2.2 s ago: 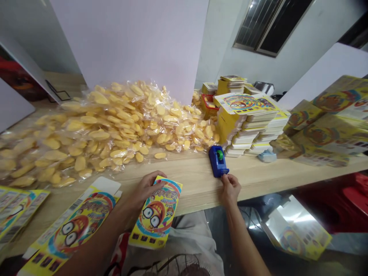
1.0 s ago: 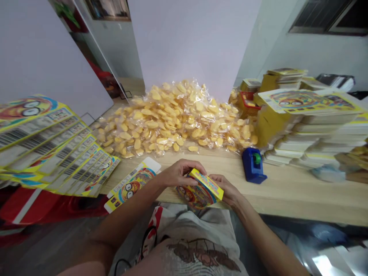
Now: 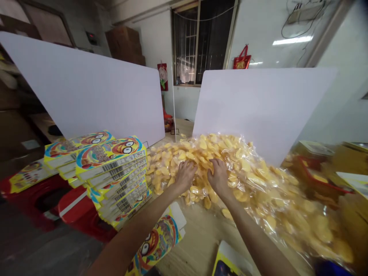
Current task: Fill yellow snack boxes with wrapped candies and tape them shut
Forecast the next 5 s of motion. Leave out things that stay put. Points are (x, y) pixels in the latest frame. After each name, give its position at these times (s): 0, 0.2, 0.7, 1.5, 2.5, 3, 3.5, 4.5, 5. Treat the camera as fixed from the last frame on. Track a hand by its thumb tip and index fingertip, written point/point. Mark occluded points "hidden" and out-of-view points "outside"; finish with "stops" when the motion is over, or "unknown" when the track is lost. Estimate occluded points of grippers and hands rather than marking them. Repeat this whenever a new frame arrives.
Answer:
wrapped yellow candy: hidden hidden (212, 207) (232, 231) hidden hidden hidden hidden hidden
wrapped yellow candy: hidden hidden (222, 202) (263, 252) hidden hidden hidden hidden hidden
wrapped yellow candy: hidden hidden hidden hidden hidden hidden (221, 197) (224, 229) hidden
wrapped yellow candy: hidden hidden hidden hidden (231, 212) (238, 217) (246, 222) (250, 242) (236, 254)
left hand: (192, 174)/(199, 167) (193, 169)/(198, 165) (219, 193)/(217, 193) (236, 216)/(234, 226) (225, 233)/(222, 231) (210, 222)/(217, 220) (224, 203)/(225, 208) (234, 218)/(229, 218) (231, 248)/(231, 247)
right hand: (209, 169)/(207, 161) (207, 161)/(205, 163) (229, 200)/(229, 184) (275, 236)/(263, 235) (232, 253)/(236, 267) (230, 220)/(225, 213) (241, 217)/(239, 220) (253, 229)/(248, 235) (235, 251)/(240, 254)

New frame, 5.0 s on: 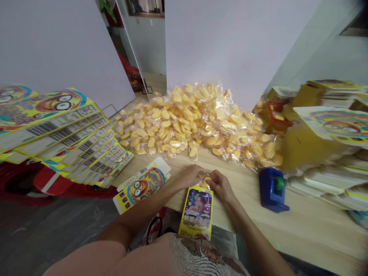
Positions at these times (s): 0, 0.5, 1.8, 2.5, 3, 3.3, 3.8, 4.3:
yellow snack box: (197, 212) (197, 214) (201, 226) (200, 232) (202, 233) (204, 233) (203, 218) (202, 216)
left hand: (203, 179)/(204, 178) (196, 181)/(197, 184) (198, 209)/(200, 202) (199, 201)/(198, 202) (199, 204)/(200, 204) (204, 214)/(205, 205) (209, 195)/(206, 186) (212, 195)/(210, 189)
right hand: (206, 180)/(210, 180) (206, 185)/(206, 191) (214, 209)/(211, 204) (212, 206)/(213, 208) (216, 209)/(215, 213) (218, 214)/(215, 216) (287, 198)/(285, 200) unknown

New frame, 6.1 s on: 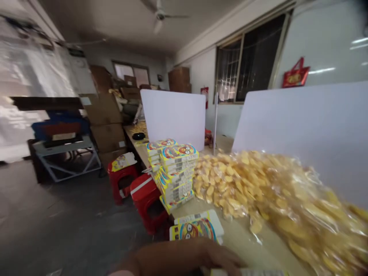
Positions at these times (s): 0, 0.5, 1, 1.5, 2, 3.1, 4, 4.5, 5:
yellow snack box: (247, 272) (168, 133) (178, 142) stops
yellow snack box: (195, 228) (195, 228) (195, 228) (200, 232) (223, 233) outside outside outside outside
left hand: outside (166, 143)/(164, 129) (190, 173)/(185, 162) (210, 261)/(203, 215) (223, 251)/(216, 211) outside outside outside outside

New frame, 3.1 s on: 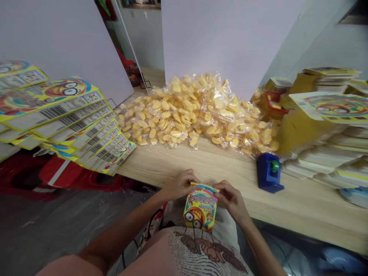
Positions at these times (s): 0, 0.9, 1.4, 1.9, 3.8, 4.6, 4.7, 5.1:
yellow snack box: (201, 206) (202, 205) (204, 195) (200, 188) (196, 191) stops
wrapped yellow candy: hidden hidden hidden hidden hidden (201, 145) (202, 146) (214, 152)
left hand: (199, 189)/(202, 185) (201, 191)/(202, 186) (211, 175)/(206, 169) (212, 170)/(208, 164) (184, 179)/(189, 168) (193, 143)/(195, 146) (196, 144)/(199, 147) (196, 145)/(198, 145)
right hand: (215, 195)/(213, 189) (215, 192)/(212, 195) (282, 176)/(280, 180) (279, 186)/(275, 188) (208, 176)/(205, 168) (197, 142)/(196, 145) (198, 141)/(197, 145) (217, 145)/(215, 146)

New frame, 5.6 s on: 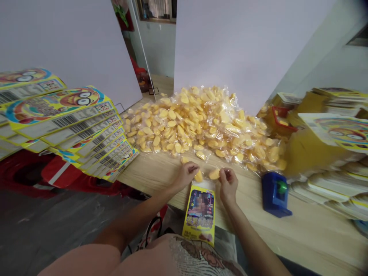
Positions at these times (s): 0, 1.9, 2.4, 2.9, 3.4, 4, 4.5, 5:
yellow snack box: (200, 212) (200, 212) (200, 212) (201, 215) (201, 218) (201, 215) (202, 222) (202, 224)
wrapped yellow candy: (186, 160) (197, 165) (198, 183) hidden hidden hidden hidden hidden
wrapped yellow candy: hidden (208, 166) (208, 184) hidden hidden hidden hidden hidden
left hand: (199, 170)/(200, 171) (199, 160)/(197, 163) (197, 180)/(199, 179) (204, 187)/(200, 189) (202, 201)/(204, 186) (196, 201)/(196, 185) (200, 202)/(201, 196) (201, 197)/(198, 196)
right hand: (222, 171)/(222, 173) (213, 160)/(212, 164) (209, 179)/(210, 176) (209, 186)/(208, 189) (204, 198)/(201, 190) (213, 204)/(218, 192) (218, 206)/(215, 201) (214, 200)/(215, 203)

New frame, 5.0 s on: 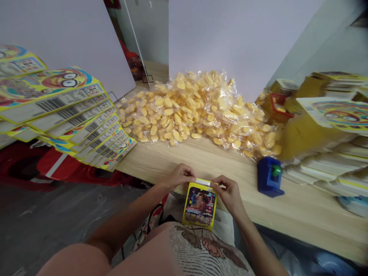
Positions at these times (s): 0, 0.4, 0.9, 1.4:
yellow snack box: (200, 204) (202, 206) (213, 204) (209, 197)
left hand: (198, 181)/(196, 181) (202, 190)/(202, 186) (212, 185)/(210, 179) (212, 180)/(209, 172)
right hand: (211, 183)/(212, 186) (215, 192)/(214, 193) (283, 182)/(282, 185) (282, 189)/(278, 190)

